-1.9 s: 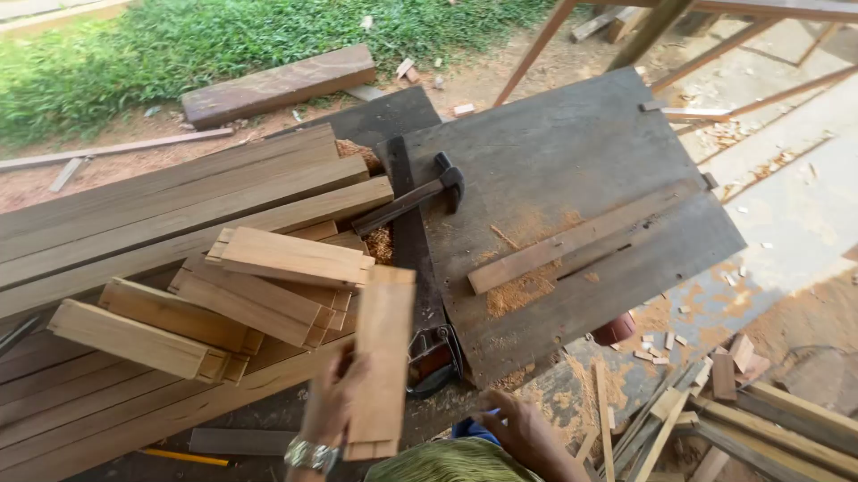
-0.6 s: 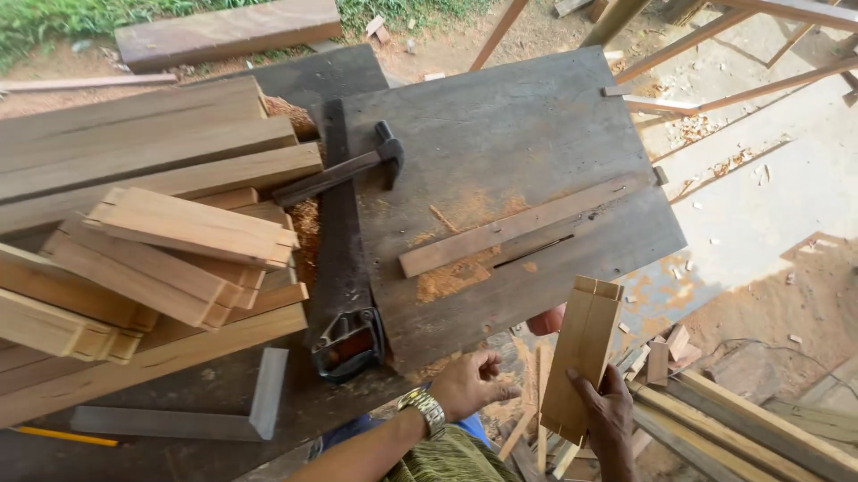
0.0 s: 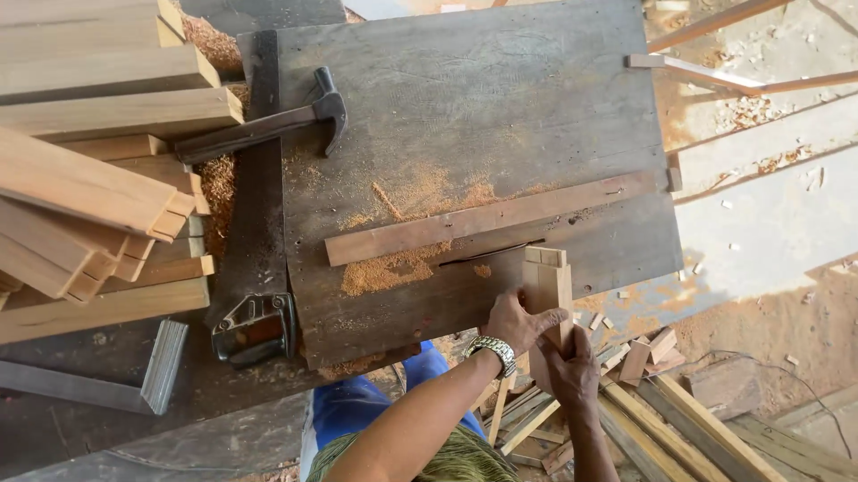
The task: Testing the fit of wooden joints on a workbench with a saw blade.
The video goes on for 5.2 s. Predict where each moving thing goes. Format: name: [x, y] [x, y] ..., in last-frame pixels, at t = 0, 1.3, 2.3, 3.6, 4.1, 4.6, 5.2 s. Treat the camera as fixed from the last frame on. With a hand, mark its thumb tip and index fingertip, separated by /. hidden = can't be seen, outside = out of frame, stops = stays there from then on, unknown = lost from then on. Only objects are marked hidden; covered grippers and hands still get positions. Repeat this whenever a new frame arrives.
short wooden board with tenon ends: [548, 315] [547, 308] [543, 308] [539, 308] [535, 308] [532, 307] [526, 305]
left hand: [570, 315]/[537, 299] [564, 304]/[523, 292] [559, 304]/[515, 291] [554, 306]/[511, 295] [549, 305]/[508, 295] [542, 306]/[504, 293] [533, 304]/[504, 297]
right hand: [542, 340]/[562, 333] [544, 334]/[562, 325] [540, 333]/[558, 318] [537, 336]/[557, 324] [533, 336]/[553, 324] [528, 336]/[547, 327] [521, 334]/[539, 327]

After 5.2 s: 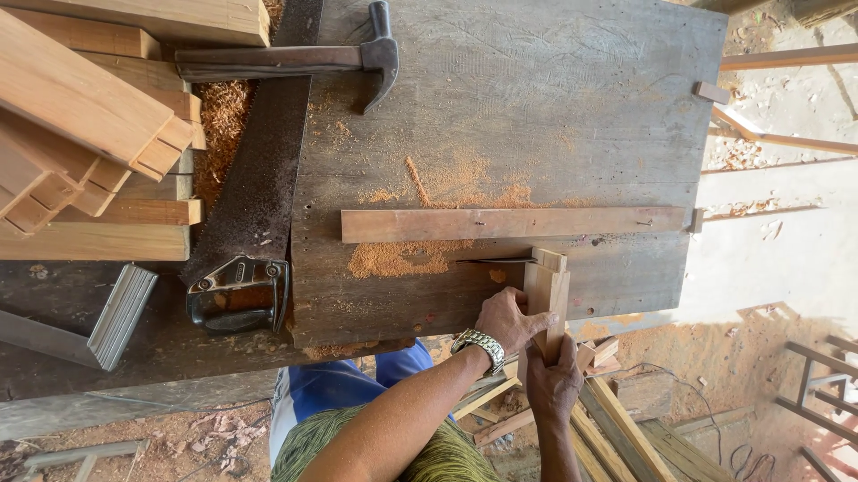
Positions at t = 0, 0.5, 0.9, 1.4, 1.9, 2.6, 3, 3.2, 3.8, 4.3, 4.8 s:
short wooden board with tenon ends: [544, 316] [540, 315] [536, 312] [531, 314] [516, 314] [519, 372] [550, 366] [557, 347] [561, 329] stops
left hand: [557, 320]/[520, 302] [551, 320]/[517, 303] [546, 318]/[513, 301] [541, 320]/[508, 305] [526, 320]/[495, 304] [524, 366]/[517, 329] [585, 370]/[549, 326] [597, 357]/[543, 309] [592, 333]/[535, 296] stops
right hand: [531, 344]/[551, 340] [526, 341]/[544, 345] [523, 343]/[541, 344] [518, 344]/[536, 347] [504, 343]/[524, 343] [520, 387]/[538, 360] [573, 374]/[548, 365] [542, 366]/[553, 365] [548, 345]/[561, 340] stops

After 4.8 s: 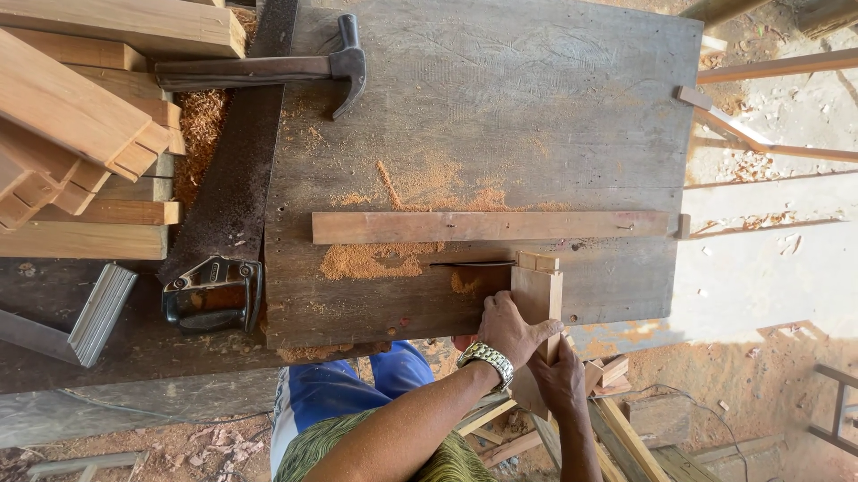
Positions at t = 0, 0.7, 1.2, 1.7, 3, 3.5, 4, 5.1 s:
short wooden board with tenon ends: [535, 331] [534, 331] [561, 347] [613, 399] [537, 328] [536, 329] [534, 328] [546, 350]
left hand: [563, 329]/[510, 302] [561, 329]/[508, 302] [580, 367]/[537, 310] [575, 416]/[594, 406] [559, 323]/[512, 296] [559, 324]/[510, 298] [557, 325]/[509, 299] [570, 351]/[525, 308]
right hand: [526, 348]/[542, 341] [526, 348]/[539, 341] [545, 380]/[550, 370] [634, 466]/[624, 437] [531, 341]/[565, 306] [531, 342]/[563, 306] [529, 342]/[562, 305] [580, 354]/[549, 355]

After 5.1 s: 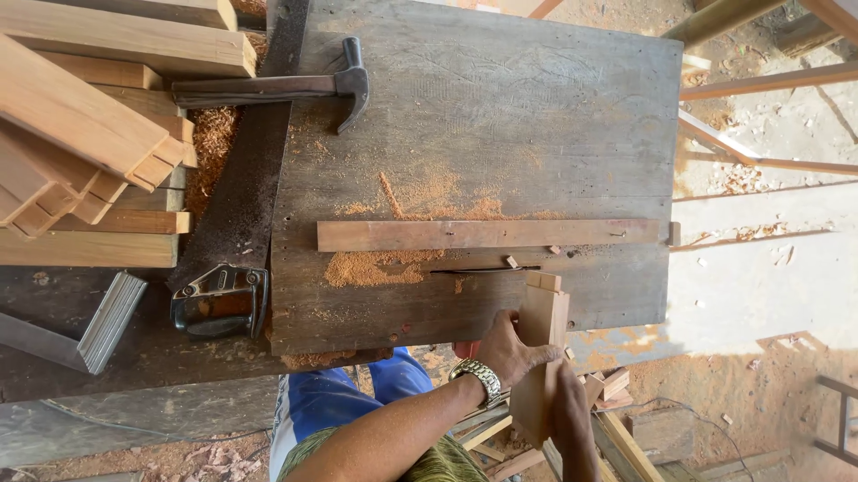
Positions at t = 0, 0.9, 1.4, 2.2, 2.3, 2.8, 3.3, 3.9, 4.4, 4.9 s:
short wooden board with tenon ends: [539, 356] [530, 337] [527, 337] [524, 337] [524, 337] [520, 337] [512, 336] [496, 335] [479, 336] [439, 362]
left hand: [561, 354]/[517, 314] [557, 341]/[504, 307] [554, 340]/[504, 310] [548, 339]/[497, 310] [546, 339]/[496, 310] [537, 339]/[493, 314] [526, 339]/[487, 315] [507, 338]/[476, 318] [489, 340]/[459, 322] [420, 358]/[397, 326]
right hand: [573, 359]/[544, 362] [519, 359]/[536, 356] [517, 359]/[534, 357] [514, 360]/[532, 355] [514, 359]/[533, 354] [507, 358]/[528, 358] [499, 357]/[521, 358] [481, 356]/[504, 359] [465, 359]/[487, 357] [427, 374]/[450, 352]

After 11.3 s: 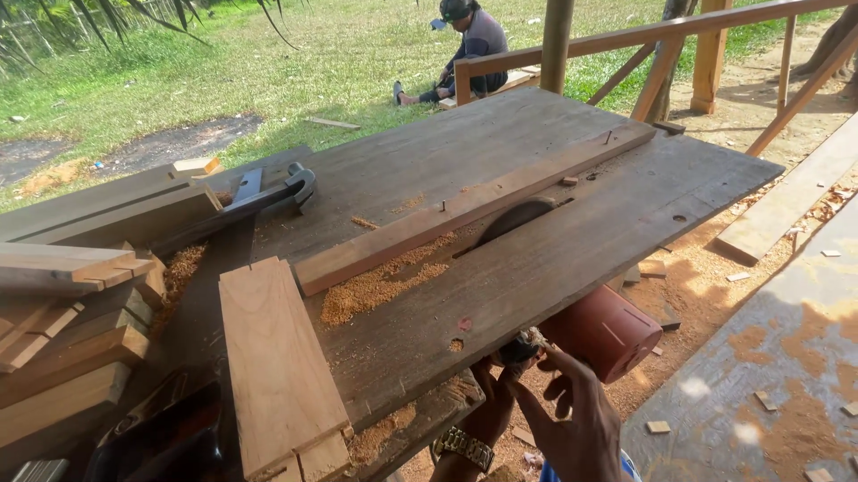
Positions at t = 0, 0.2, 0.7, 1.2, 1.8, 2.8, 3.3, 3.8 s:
left hand: [539, 435]/[490, 399] [527, 389]/[488, 365] [520, 391]/[502, 354] [527, 394]/[506, 353] [508, 441]/[488, 406] [511, 411]/[494, 383] unknown
right hand: [520, 388]/[555, 352] [504, 380]/[557, 347] [509, 369]/[527, 364] [509, 355]/[509, 364] [509, 351]/[544, 361] [498, 355]/[552, 336] [514, 327]/[550, 358] [514, 351]/[558, 322]

